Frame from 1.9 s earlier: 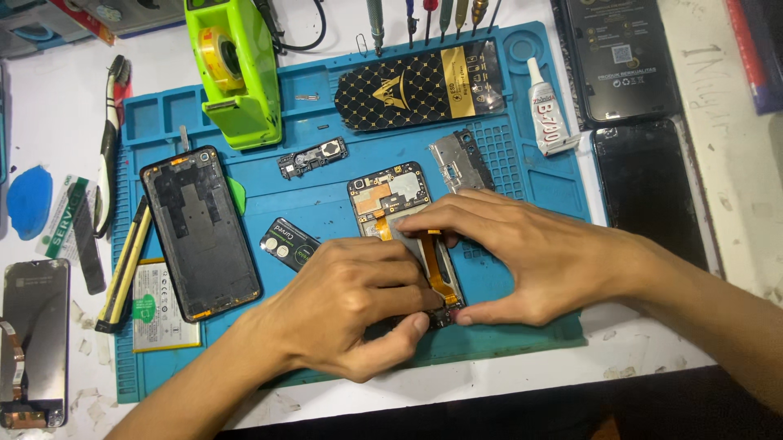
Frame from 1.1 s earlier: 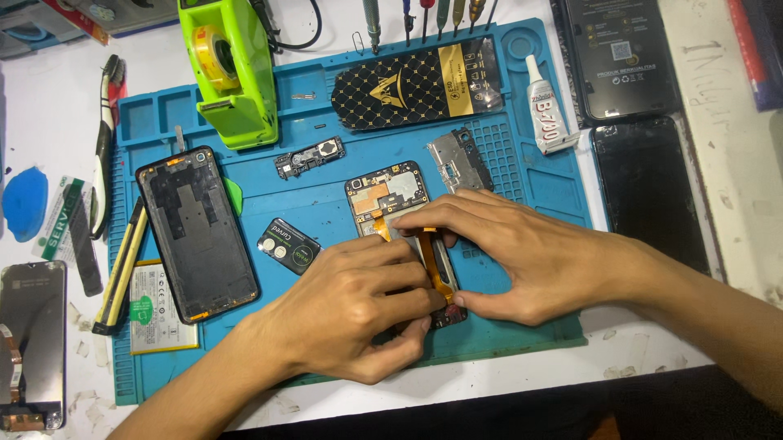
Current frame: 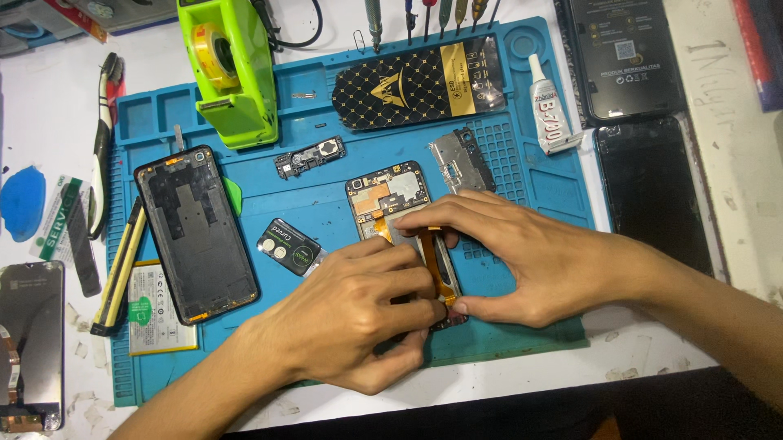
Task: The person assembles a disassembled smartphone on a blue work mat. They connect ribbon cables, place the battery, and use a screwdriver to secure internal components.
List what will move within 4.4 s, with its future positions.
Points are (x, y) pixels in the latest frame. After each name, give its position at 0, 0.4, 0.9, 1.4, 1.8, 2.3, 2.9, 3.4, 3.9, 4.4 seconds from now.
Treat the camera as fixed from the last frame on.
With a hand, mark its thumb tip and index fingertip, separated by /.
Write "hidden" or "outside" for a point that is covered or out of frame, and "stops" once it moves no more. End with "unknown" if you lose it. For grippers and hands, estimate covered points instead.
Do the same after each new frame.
left hand: (425, 336)/(430, 321) (410, 306)/(397, 309) (421, 315)/(444, 290) (411, 267)/(425, 235) (407, 257)/(414, 225) (401, 240)/(410, 200) (408, 238)/(414, 198) (409, 225)/(414, 196) (398, 226)/(406, 195) (404, 233)/(416, 197)
right hand: (453, 314)/(399, 227) (456, 293)/(398, 224) (441, 251)/(412, 209) (438, 254)/(423, 194) (440, 247)/(424, 195) stops

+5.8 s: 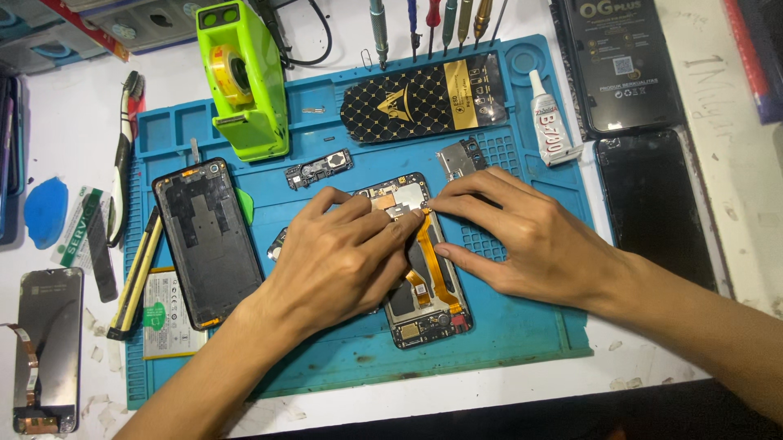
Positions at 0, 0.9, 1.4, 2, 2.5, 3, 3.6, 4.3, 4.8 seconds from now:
open smartphone chassis: (414, 260) (414, 260) (414, 260) (414, 260) (414, 260) (416, 261) (418, 275) (422, 287) (423, 289)
metal motherboard cover plate: (462, 160) (462, 160) (462, 160) (462, 160) (462, 160) (468, 172) (459, 173) stops
left hand: (406, 241)/(416, 214) (338, 193)/(318, 208) (281, 148)/(266, 164) (375, 207)/(362, 198) (393, 240)/(390, 217) (392, 235)/(397, 213) (396, 228)/(388, 196) (407, 240)/(398, 205) (398, 220)/(397, 151)
right hand: (439, 252)/(427, 202) (435, 292)/(414, 219) (435, 301)/(437, 289) (437, 276)/(421, 246) (443, 255)/(428, 220) (460, 209)/(465, 137) (465, 214)/(464, 142) (470, 208)/(471, 131) (472, 192)/(473, 160)

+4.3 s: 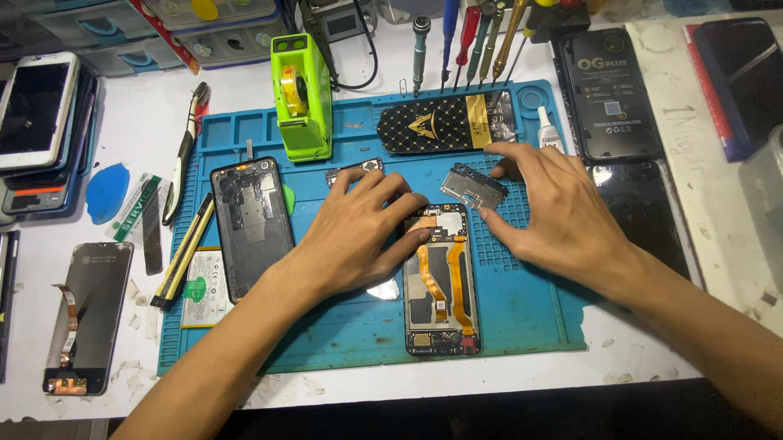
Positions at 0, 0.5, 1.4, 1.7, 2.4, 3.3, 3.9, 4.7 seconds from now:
metal motherboard cover plate: (473, 188) (475, 187) (435, 224) (435, 224) (436, 224) (431, 225) (432, 226) (446, 223)
left hand: (430, 234)/(423, 206) (424, 216)/(429, 158) (426, 244)/(416, 205) (426, 247)/(415, 207) (423, 244)/(414, 222) (409, 236)/(412, 215) (418, 246)/(415, 218) (412, 242)/(415, 225)
right hand: (483, 215)/(488, 150) (488, 197)/(491, 169) (457, 248)/(450, 201) (457, 243)/(447, 202) (459, 241)/(452, 214) (458, 263)/(443, 240) (462, 246)/(452, 220) (458, 246)/(448, 221)

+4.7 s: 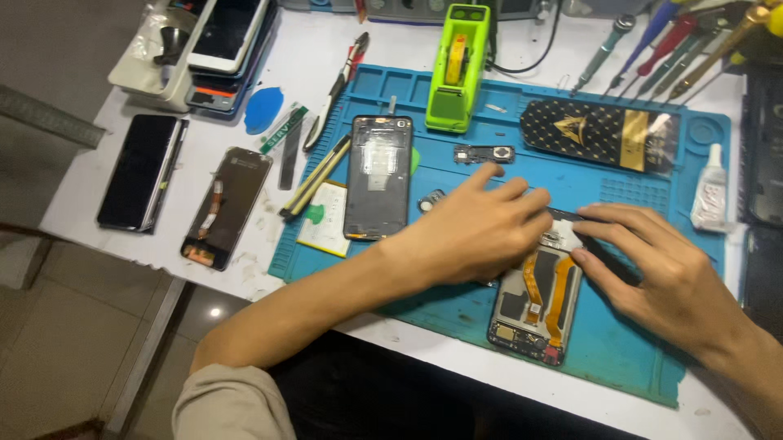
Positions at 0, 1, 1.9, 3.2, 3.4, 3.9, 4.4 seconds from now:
metal motherboard cover plate: (562, 231) (553, 230) (553, 230) (553, 230) (553, 230) (564, 216) (580, 192)
phone battery with green sticker: (324, 218) (324, 217) (516, 179) (408, 179) (515, 206) (547, 266) (565, 281)
black phone back housing: (378, 177) (378, 177) (436, 119) (412, 163) stops
left hand: (524, 238)/(534, 223) (350, 243)/(298, 203) (506, 156)/(483, 177) (388, 141)/(394, 161) (496, 205)/(508, 178) (547, 250)/(547, 216) (556, 273)/(557, 235)
right hand: (574, 257)/(572, 230) (563, 248)/(561, 205) (565, 261)/(569, 216) (573, 250)/(571, 219) (572, 250)/(570, 219) (593, 233)/(582, 212) (626, 204)/(602, 194)

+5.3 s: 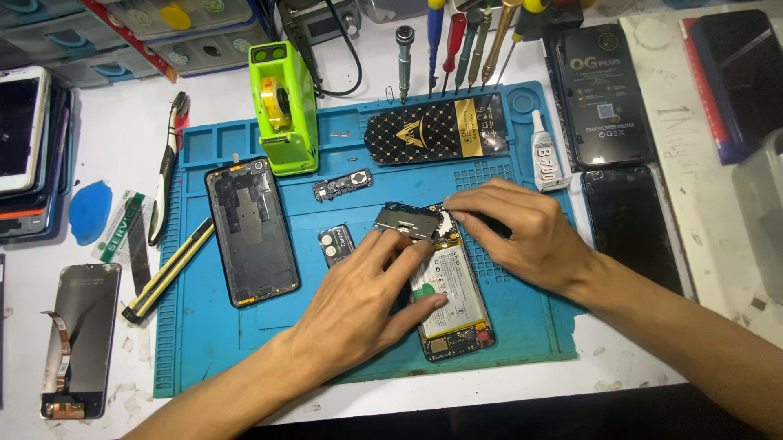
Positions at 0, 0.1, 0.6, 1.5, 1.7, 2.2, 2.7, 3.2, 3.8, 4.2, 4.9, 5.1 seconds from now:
left hand: (442, 299)/(428, 251) (443, 298)/(430, 250) (413, 255)/(421, 209) (420, 255)/(435, 228) (422, 261)/(439, 236) (424, 263)/(442, 240) (432, 262)/(444, 239) (433, 267)/(441, 241) (430, 266)/(446, 237) (437, 271)/(436, 240) (431, 269)/(445, 239) (437, 266)/(447, 239)
right hand: (457, 218)/(446, 204) (453, 221)/(446, 206) (448, 245)/(445, 229) (452, 248)/(449, 241) (454, 247)/(448, 239) (455, 244)/(456, 237) (454, 244)/(456, 239) stops

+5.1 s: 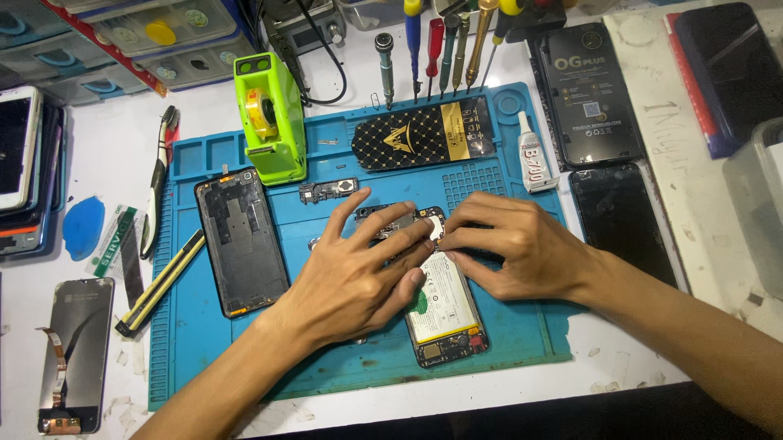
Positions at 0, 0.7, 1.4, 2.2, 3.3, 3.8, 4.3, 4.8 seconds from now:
metal motherboard cover plate: (387, 220) (387, 220) (387, 220) (387, 220) (387, 220) (387, 220) (388, 227) (412, 235)
left hand: (424, 271)/(434, 244) (417, 273)/(421, 246) (442, 285)/(435, 241) (422, 277)/(423, 250) (435, 283)/(440, 241) (386, 234)/(387, 213) (392, 249)/(373, 215) (416, 258)/(396, 226)
right hand: (443, 252)/(443, 247) (442, 252)/(442, 246) (448, 248)/(446, 247) (444, 251)/(441, 249) (446, 250)/(443, 246) (442, 258)/(434, 242) (447, 254)/(435, 239) (447, 250)/(428, 209)

